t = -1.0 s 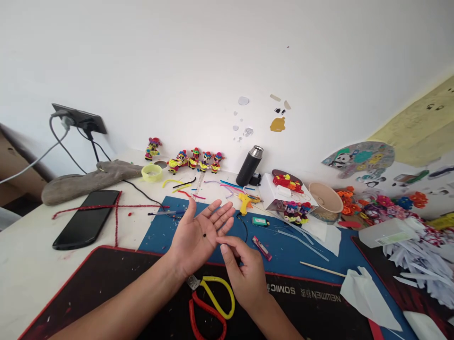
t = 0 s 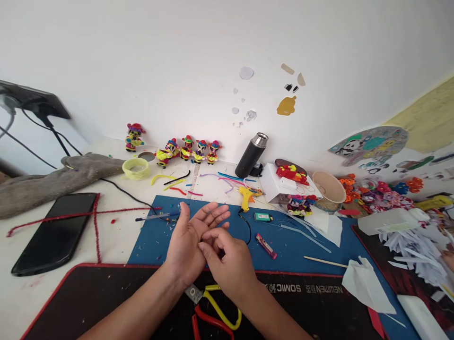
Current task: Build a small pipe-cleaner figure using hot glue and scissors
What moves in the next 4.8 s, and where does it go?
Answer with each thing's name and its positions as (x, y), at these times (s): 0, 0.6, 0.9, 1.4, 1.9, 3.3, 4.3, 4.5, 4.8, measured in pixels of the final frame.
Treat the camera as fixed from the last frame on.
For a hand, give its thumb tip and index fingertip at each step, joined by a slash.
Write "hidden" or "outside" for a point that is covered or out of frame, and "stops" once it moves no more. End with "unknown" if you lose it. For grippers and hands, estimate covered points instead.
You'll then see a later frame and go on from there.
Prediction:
tiny black pipe-cleaner ball: hidden hidden hidden hidden (210, 234) (221, 231) stops
left hand: (185, 200)/(215, 203) (187, 201)/(216, 205) (189, 202)/(217, 207) (192, 204)/(218, 209) (183, 197)/(207, 200) (177, 193)/(197, 195) (187, 196)/(198, 195) stops
right hand: (203, 244)/(201, 240) (204, 246)/(200, 242) (205, 247)/(201, 243) (205, 247)/(201, 247) (216, 238)/(212, 241) (223, 231)/(221, 230) (225, 227)/(222, 227) (227, 225)/(223, 226) (224, 230)/(222, 227)

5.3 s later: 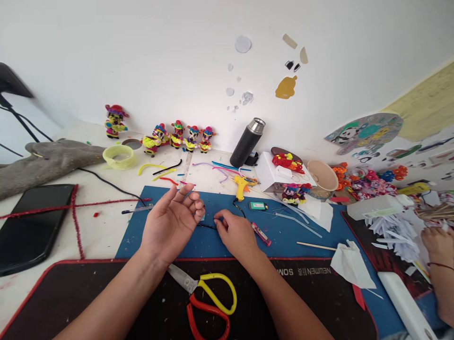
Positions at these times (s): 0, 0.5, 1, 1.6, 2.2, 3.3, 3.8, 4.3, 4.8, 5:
left hand: (179, 187)/(190, 186) (180, 188)/(191, 187) (178, 188)/(190, 187) (179, 188)/(191, 187) (180, 187)/(191, 186) (173, 182)/(183, 182) (168, 181)/(179, 180) (160, 180)/(172, 177) (136, 172)/(151, 170) (115, 167)/(131, 165)
right hand: (218, 221)/(215, 219) (218, 221)/(215, 220) (219, 222)/(215, 219) (218, 221)/(216, 220) (218, 221)/(216, 220) (219, 214)/(215, 213) (226, 224)/(220, 224) (228, 225)/(221, 225) stops

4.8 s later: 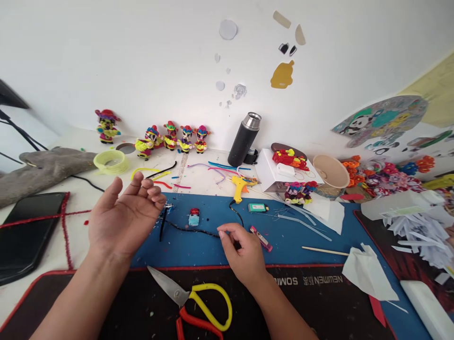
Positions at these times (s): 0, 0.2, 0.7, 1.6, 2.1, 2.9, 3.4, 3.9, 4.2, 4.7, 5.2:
short black pipe cleaner: (163, 225) (163, 225) (163, 225) (174, 207) (186, 216) (192, 220) (189, 222) (190, 227) (191, 228) (191, 229) (186, 221)
left hand: (121, 178)/(136, 175) (97, 174)/(114, 171) (163, 210)/(158, 209) (182, 208)/(177, 211) (193, 216)/(193, 217) (198, 222)/(197, 224) (197, 223)/(194, 222) (201, 230)/(197, 225) (201, 231)/(199, 226) (202, 232)/(199, 229) (195, 222)/(192, 221)
right hand: (223, 232)/(216, 232) (223, 232)/(218, 233) (223, 240)/(216, 241) (222, 258)/(217, 257) (213, 246)/(206, 245) (210, 222)/(205, 227) (206, 228)/(204, 235) (206, 228)/(205, 229) (207, 229)/(206, 232) (214, 230)/(213, 232) (194, 253)/(193, 257)

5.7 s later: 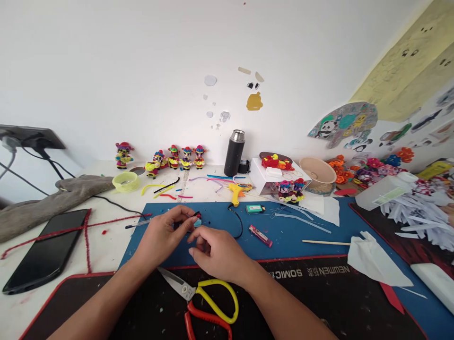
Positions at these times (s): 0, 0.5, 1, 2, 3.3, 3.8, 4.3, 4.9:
left hand: (196, 217)/(194, 219) (197, 219)/(196, 220) (200, 224)/(201, 227) (200, 222)/(201, 226) (197, 220)/(197, 225) (199, 224)/(200, 227) stops
right hand: (193, 252)/(188, 247) (199, 233)/(197, 234) (202, 223)/(203, 226) (206, 220)/(206, 222) (211, 215)/(211, 222) (207, 222)/(207, 229) (210, 220)/(209, 224) (207, 223)/(208, 227)

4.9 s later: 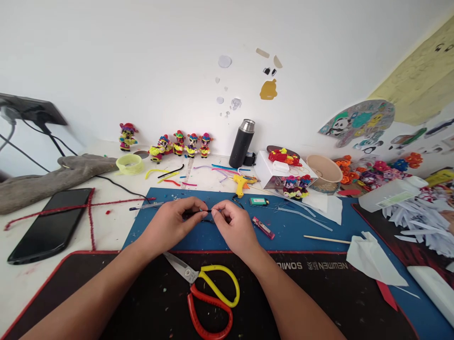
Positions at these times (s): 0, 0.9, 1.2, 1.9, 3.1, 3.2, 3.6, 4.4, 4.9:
short black pipe cleaner: (199, 211) (196, 202) (196, 203) (197, 205) (196, 205) (197, 205) (197, 205) (200, 204) (196, 203)
left hand: (206, 212)/(206, 212) (207, 203)/(206, 206) (208, 205)/(206, 208) (210, 211)/(207, 211) stops

